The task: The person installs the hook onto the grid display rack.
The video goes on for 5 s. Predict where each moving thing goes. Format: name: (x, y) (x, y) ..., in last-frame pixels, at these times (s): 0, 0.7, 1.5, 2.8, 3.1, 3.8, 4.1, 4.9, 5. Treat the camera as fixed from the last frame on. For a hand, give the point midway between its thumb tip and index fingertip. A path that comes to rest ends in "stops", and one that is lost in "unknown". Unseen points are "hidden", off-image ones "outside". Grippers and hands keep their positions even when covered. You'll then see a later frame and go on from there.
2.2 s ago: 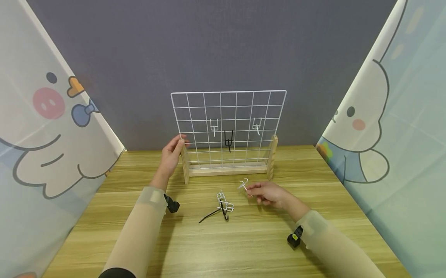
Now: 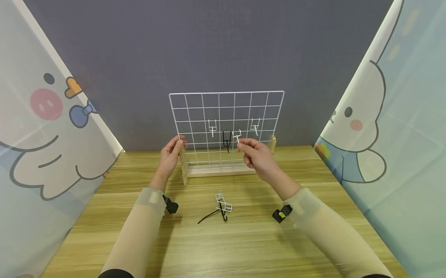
white wire hook: (238, 136) (237, 120) (241, 113) stops
right hand: (237, 144) (236, 127) (240, 118) (241, 116) (241, 116) (240, 117) (241, 117) (242, 121) (243, 122)

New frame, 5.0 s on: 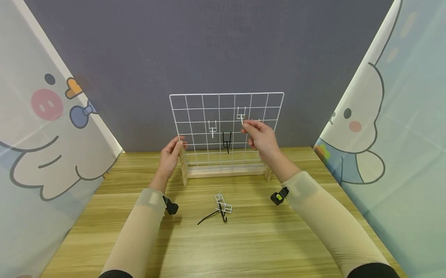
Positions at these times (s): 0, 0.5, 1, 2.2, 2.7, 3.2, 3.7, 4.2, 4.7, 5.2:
white wire hook: (226, 208) (226, 208) (226, 208) (226, 208) (226, 208) (226, 207) (227, 202) (234, 197) (236, 194) (236, 193)
long black wire hook: (219, 212) (219, 212) (219, 212) (219, 212) (219, 212) (219, 212) (223, 210) (232, 205) (236, 200) (237, 200)
right hand: (243, 123) (244, 129) (241, 150) (234, 198) (229, 207) (225, 209) (226, 204) (236, 196) (241, 190) (239, 192)

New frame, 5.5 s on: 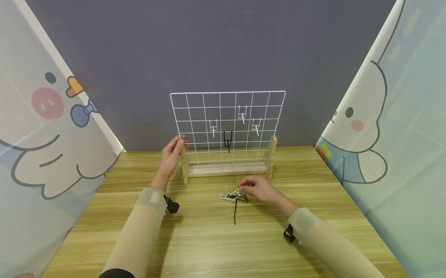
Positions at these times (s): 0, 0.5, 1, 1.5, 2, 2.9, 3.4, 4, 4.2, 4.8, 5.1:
white wire hook: (236, 193) (236, 193) (236, 193) (236, 193) (238, 193) (240, 194) (245, 195) (249, 195) (250, 195) (253, 195) (254, 194)
right hand: (239, 192) (238, 193) (239, 192) (239, 192) (242, 193) (246, 195) (251, 195) (256, 196) (257, 196) (261, 195) (262, 194)

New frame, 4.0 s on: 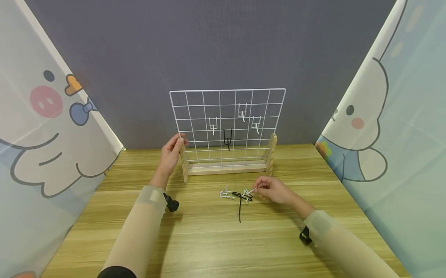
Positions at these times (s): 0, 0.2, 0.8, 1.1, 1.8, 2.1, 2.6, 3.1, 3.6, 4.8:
white wire hook: (249, 193) (250, 193) (253, 193) (254, 193) (256, 191) stops
right hand: (256, 194) (257, 194) (261, 193) (262, 193) (265, 191) (265, 191) (266, 191) (267, 191) (267, 195) (264, 199)

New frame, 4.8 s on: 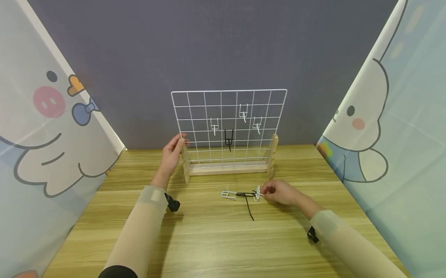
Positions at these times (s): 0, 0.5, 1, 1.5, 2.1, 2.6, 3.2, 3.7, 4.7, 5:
white wire hook: (259, 193) (261, 189) (261, 176) (256, 164) (249, 151) (244, 143) (243, 136) stops
right hand: (265, 199) (266, 196) (265, 183) (258, 171) (249, 158) (244, 149) (242, 141) stops

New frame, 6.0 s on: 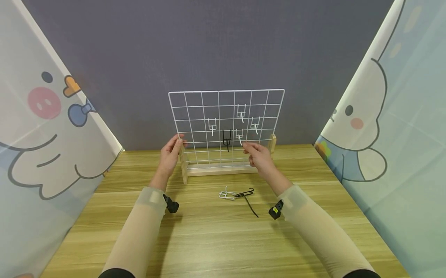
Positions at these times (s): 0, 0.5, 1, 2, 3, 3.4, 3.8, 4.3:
long black wire hook: (245, 196) (245, 196) (245, 196) (245, 196) (245, 195) (247, 195) (249, 195) (252, 188)
right hand: (243, 145) (245, 159) (246, 180) (250, 207) (251, 208) (252, 208) (255, 207) (255, 198)

